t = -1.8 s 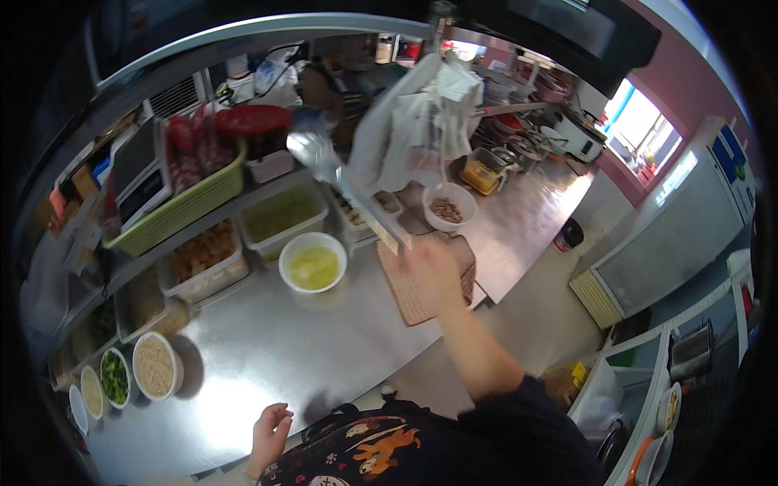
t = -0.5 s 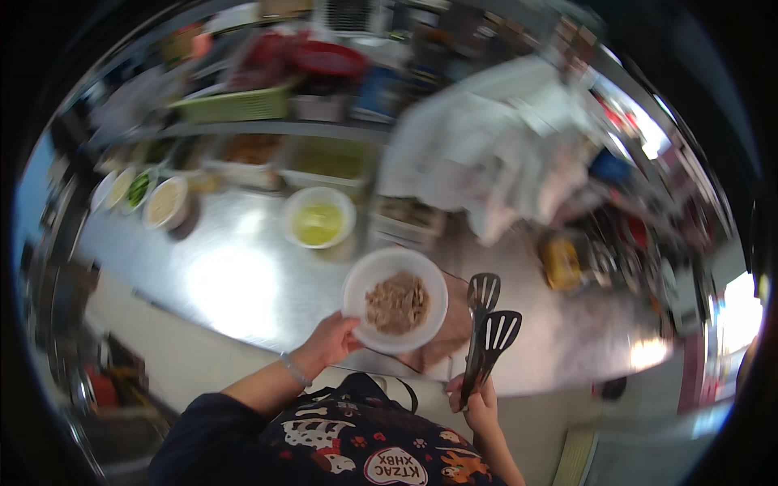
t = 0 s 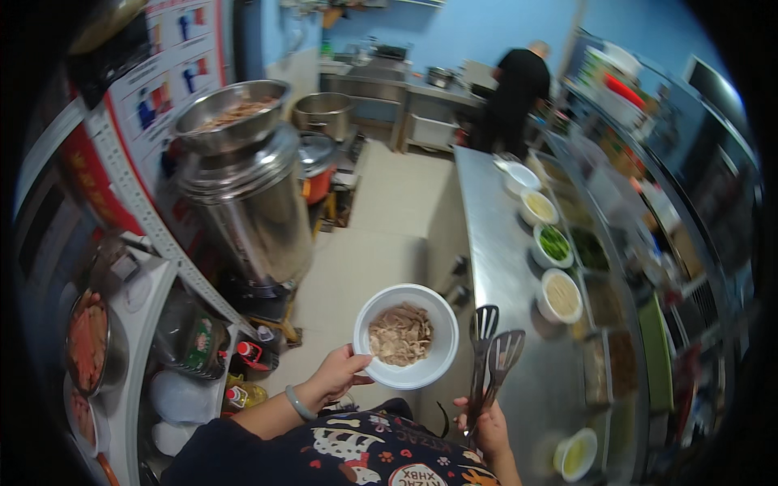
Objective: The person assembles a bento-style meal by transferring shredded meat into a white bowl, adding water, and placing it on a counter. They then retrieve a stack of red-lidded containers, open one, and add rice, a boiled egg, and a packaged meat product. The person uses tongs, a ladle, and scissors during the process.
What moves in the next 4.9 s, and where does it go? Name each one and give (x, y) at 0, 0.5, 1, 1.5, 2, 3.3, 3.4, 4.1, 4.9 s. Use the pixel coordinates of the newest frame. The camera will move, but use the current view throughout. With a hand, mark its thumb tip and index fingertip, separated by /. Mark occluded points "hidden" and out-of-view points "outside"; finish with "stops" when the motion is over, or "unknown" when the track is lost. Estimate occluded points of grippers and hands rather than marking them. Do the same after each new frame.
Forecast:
slotted metal tongs: (489, 367) (300, 98) (245, 116) (250, 114) (253, 112) (231, 77) (230, 73) (257, 130) (220, 117)
white bowl of sliced meat: (406, 337) (231, 180) (232, 157) (239, 152) (239, 145) (233, 133) (233, 133) (229, 129) (231, 142)
left hand: (371, 356)/(375, 349) (219, 264)/(225, 257) (231, 217)/(232, 228) (236, 205)/(239, 218) (232, 206)/(237, 215) (224, 205)/(229, 209) (225, 205)/(229, 209) (223, 201)/(227, 206) (224, 211)/(229, 215)
right hand: (485, 415)/(471, 391) (334, 102)/(336, 87) (263, 101)/(259, 98) (268, 105)/(268, 103) (276, 102)/(274, 102) (280, 66)/(267, 68) (281, 63)/(267, 64) (289, 113)/(269, 107) (225, 97)/(214, 95)

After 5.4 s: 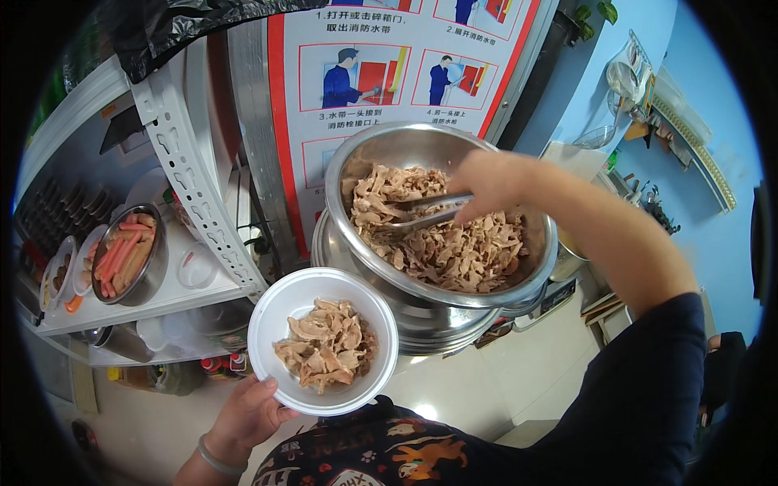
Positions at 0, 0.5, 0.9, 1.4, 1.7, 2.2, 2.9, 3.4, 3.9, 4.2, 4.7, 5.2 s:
slotted metal tongs: (422, 213) (439, 211) (486, 166) (393, 324) (408, 340) (452, 235) (450, 247) (473, 199) (369, 331) (432, 219) (415, 240) (471, 205)
white bowl of sliced meat: (322, 341) (334, 342) (341, 337) (339, 337) (331, 336) (318, 330) (322, 328) (326, 328) (322, 330) (308, 335) (309, 335) (320, 327)
left hand: (272, 379)/(291, 363) (283, 378)/(301, 362) (288, 370)/(304, 355) (286, 371)/(304, 357) (283, 371)/(299, 356) (272, 365)/(285, 345) (274, 365)/(290, 350) (278, 364)/(293, 351) (275, 369)/(291, 351) (265, 373)/(278, 352) (264, 374)/(279, 354) (273, 365)/(288, 345)
right hand: (460, 221)/(459, 202) (483, 239)/(483, 230) (534, 215)/(527, 212) (458, 343)/(466, 315) (494, 349)/(480, 306) (496, 248)/(512, 228) (497, 268)/(498, 265) (524, 250)/(519, 249) (440, 352)/(447, 322) (475, 250)/(487, 231) (455, 259)/(470, 259) (509, 236)/(508, 246)

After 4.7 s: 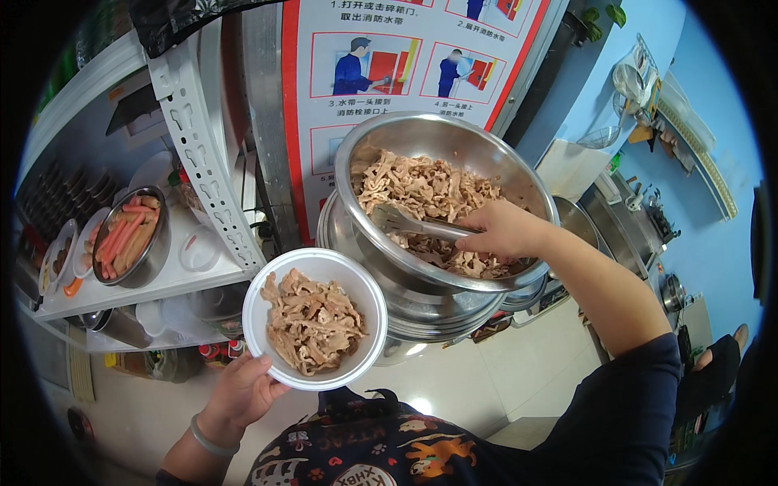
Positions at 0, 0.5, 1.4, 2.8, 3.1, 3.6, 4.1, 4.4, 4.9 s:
slotted metal tongs: (423, 226) (481, 192) (354, 311) (432, 197) (460, 193) (386, 305) (338, 382) (388, 374) (297, 377)
white bowl of sliced meat: (315, 318) (326, 310) (314, 323) (309, 315) (308, 311) (306, 319) (292, 376) (285, 387) (306, 362)
left hand: (267, 357)/(283, 337) (278, 347)/(293, 328) (269, 361)/(287, 342) (267, 352)/(282, 330) (264, 347)/(279, 325) (261, 351)/(278, 335) (256, 408)/(269, 390) (262, 409)/(270, 398) (290, 375)/(293, 372)
right hand: (463, 245)/(477, 247) (517, 224)/(515, 234) (420, 346)/(405, 299) (458, 222)/(470, 220) (492, 226)/(495, 219) (447, 364)/(452, 334) (381, 420)/(389, 391) (398, 429)/(411, 406) (318, 397)/(319, 377)

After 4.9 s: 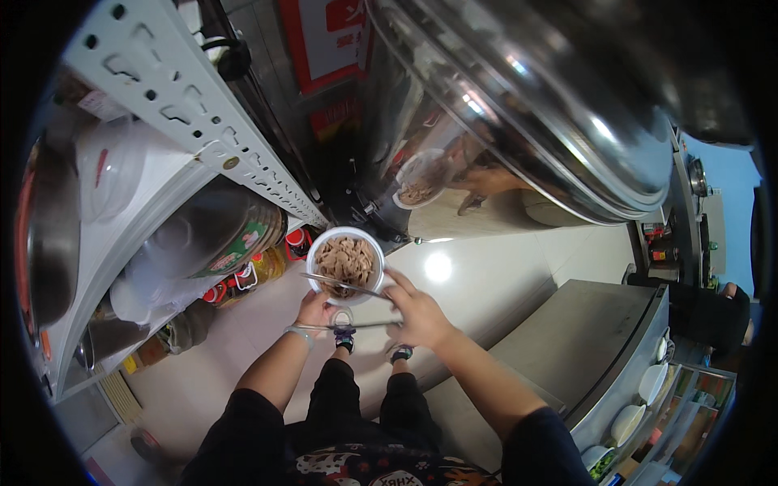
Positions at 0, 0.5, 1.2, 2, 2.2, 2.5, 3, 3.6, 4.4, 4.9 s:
slotted metal tongs: (353, 306) (310, 248) (361, 317) (390, 338) (390, 337) (403, 343) (424, 411) hidden hidden hidden
white bowl of sliced meat: (345, 264) (346, 234) (347, 238) (345, 237) (345, 237) (344, 235) (342, 233) (345, 234) (344, 235) (340, 230)
left hand: (329, 291)/(330, 284) (324, 263)/(334, 259) (324, 265)/(329, 264) (309, 251)/(313, 248) (309, 252)/(313, 249) (310, 247)/(319, 247) (315, 234)/(330, 232) (317, 237)/(331, 239) (310, 241)/(321, 246) (306, 241)/(311, 242)
right hand: (393, 325)/(387, 294) (337, 276)/(338, 248) (367, 345)/(372, 320) (389, 369)/(397, 348) (389, 371)/(397, 350) (391, 385)/(405, 361) (399, 438)/(420, 422) unknown

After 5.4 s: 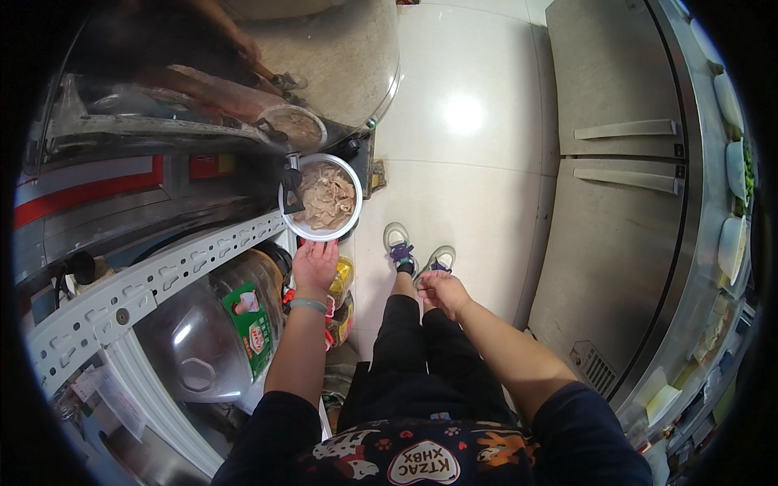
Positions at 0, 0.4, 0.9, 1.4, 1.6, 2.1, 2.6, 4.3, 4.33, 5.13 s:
white bowl of sliced meat: (321, 197) (321, 197) (321, 198) (322, 198) (322, 198) (323, 198) (324, 200) (326, 199) (325, 199) (422, 240)
left hand: (308, 240)/(316, 232) (309, 240)/(318, 230) (305, 244)/(305, 237) (282, 219)/(283, 207) (286, 217)/(287, 208) (285, 208)/(294, 204) (286, 207)/(296, 204) (297, 229)/(305, 225) (297, 226)/(305, 222) (360, 240)/(367, 229)
right hand: (424, 276)/(420, 276) (382, 235)/(381, 229) (360, 214)/(359, 209) (358, 215)/(357, 208) (359, 215)/(358, 208) (360, 214)/(359, 208) (360, 205)/(363, 205) (361, 188)/(362, 183) (360, 181)/(362, 175) (466, 241)/(470, 228)

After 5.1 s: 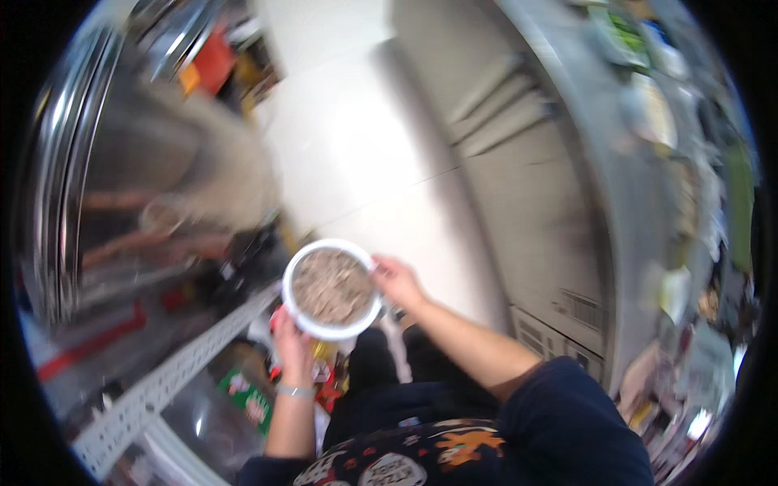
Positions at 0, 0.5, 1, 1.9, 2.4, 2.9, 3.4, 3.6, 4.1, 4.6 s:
white bowl of sliced meat: (332, 289) (572, 371) (650, 391) (663, 386) (661, 361) (662, 361) (663, 368) (661, 369) (661, 369) hidden
brown striped cloth: hidden (622, 382) (622, 382) (622, 382) (627, 386) (600, 417) (634, 428) (636, 429) hidden hidden
left hand: (287, 311)/(291, 300) (480, 298)/(489, 287) (645, 325)/(636, 333) (660, 346)/(656, 345) (652, 322)/(652, 317) (654, 323)/(653, 319) (651, 341)/(651, 339) (643, 353)/(642, 350) (634, 334)/(622, 337) unknown
right hand: (368, 273)/(371, 260) (560, 349)/(552, 330) (634, 391)/(629, 381) (646, 397)/(642, 391) (636, 377)/(638, 370) (599, 430)/(596, 432) (620, 417)/(627, 415) (618, 418)/(624, 413) (634, 373)/(632, 376) (618, 310)/(616, 311)

